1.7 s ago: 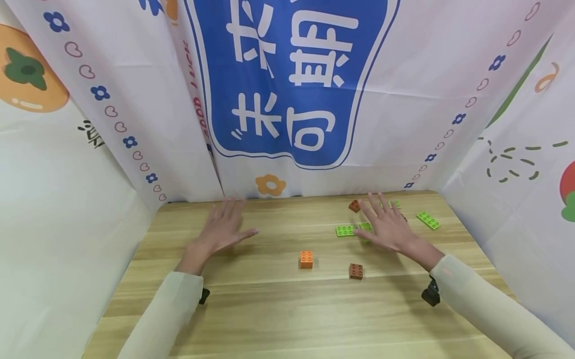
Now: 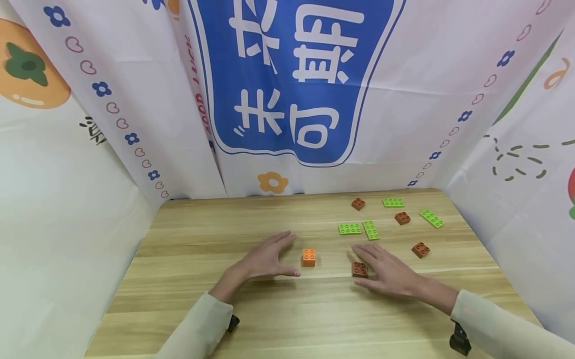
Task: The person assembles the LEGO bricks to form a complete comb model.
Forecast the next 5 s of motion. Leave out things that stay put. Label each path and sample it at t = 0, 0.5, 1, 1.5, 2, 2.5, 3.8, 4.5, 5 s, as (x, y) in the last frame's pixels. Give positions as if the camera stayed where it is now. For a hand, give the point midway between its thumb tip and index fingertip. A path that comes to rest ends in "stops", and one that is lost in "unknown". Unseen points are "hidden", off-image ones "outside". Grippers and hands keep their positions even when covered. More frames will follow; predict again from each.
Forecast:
brown square brick: (359, 269) (359, 269) (359, 269) (359, 269) (355, 267) (349, 262) (323, 250) (313, 251) (310, 251)
left hand: (290, 253) (294, 258) (299, 260) stops
right hand: (345, 262) (346, 268) (347, 270) (347, 269) (345, 267) (339, 264) (315, 251) (306, 252) (302, 252)

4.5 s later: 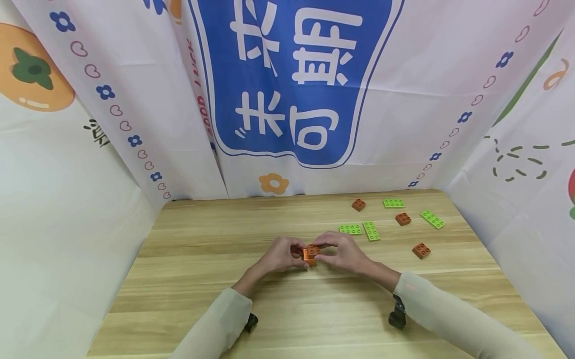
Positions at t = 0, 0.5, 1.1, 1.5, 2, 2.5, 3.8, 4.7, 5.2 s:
right hand: (306, 252) (303, 253) (302, 251) (301, 252) (301, 252) (301, 251) (324, 235) (337, 230) (337, 230)

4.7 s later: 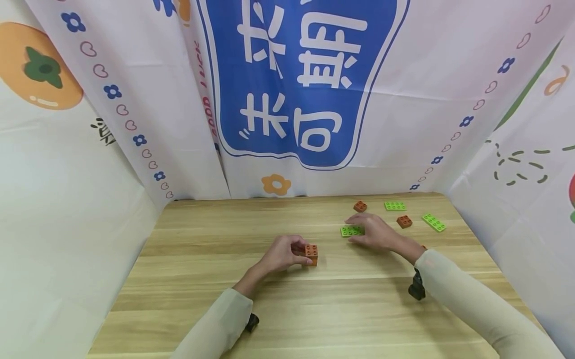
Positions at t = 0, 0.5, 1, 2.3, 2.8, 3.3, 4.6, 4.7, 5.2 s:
lime green flat plate: (352, 231) (352, 231) (352, 231) (346, 232) (343, 232) (339, 234) (321, 245) stops
right hand: (339, 231) (339, 231) (339, 231) (334, 233) (331, 234) (327, 236) (309, 248) stops

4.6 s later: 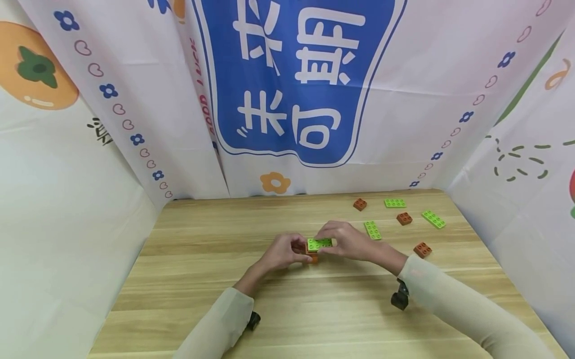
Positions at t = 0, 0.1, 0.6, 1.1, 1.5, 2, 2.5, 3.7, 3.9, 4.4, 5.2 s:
right hand: (308, 247) (308, 247) (305, 248) (304, 247) (304, 247) (304, 247) (304, 247) (321, 226) (327, 220) (339, 211) (349, 205)

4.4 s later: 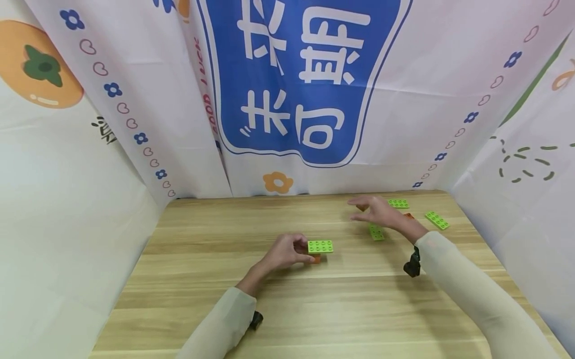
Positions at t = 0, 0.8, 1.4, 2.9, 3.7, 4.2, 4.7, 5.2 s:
brown square brick: (362, 206) (363, 205) (363, 206) (356, 210) (353, 210) (349, 211) (343, 215) (337, 223)
right hand: (341, 211) (352, 205) (353, 206) (347, 209) (343, 211) (340, 211) (335, 217) (328, 224)

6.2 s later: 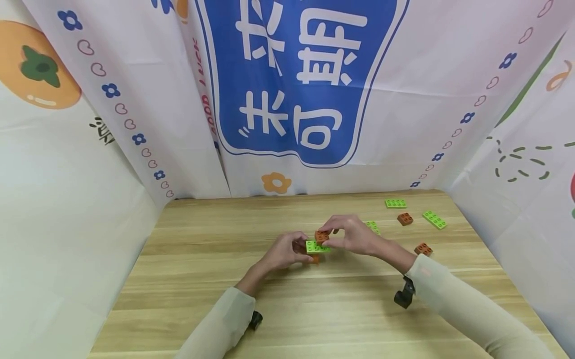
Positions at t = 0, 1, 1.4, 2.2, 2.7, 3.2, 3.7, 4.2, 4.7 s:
right hand: (313, 239) (304, 244) (303, 244) (303, 244) (302, 245) (303, 243) (303, 243) (314, 236) (328, 229)

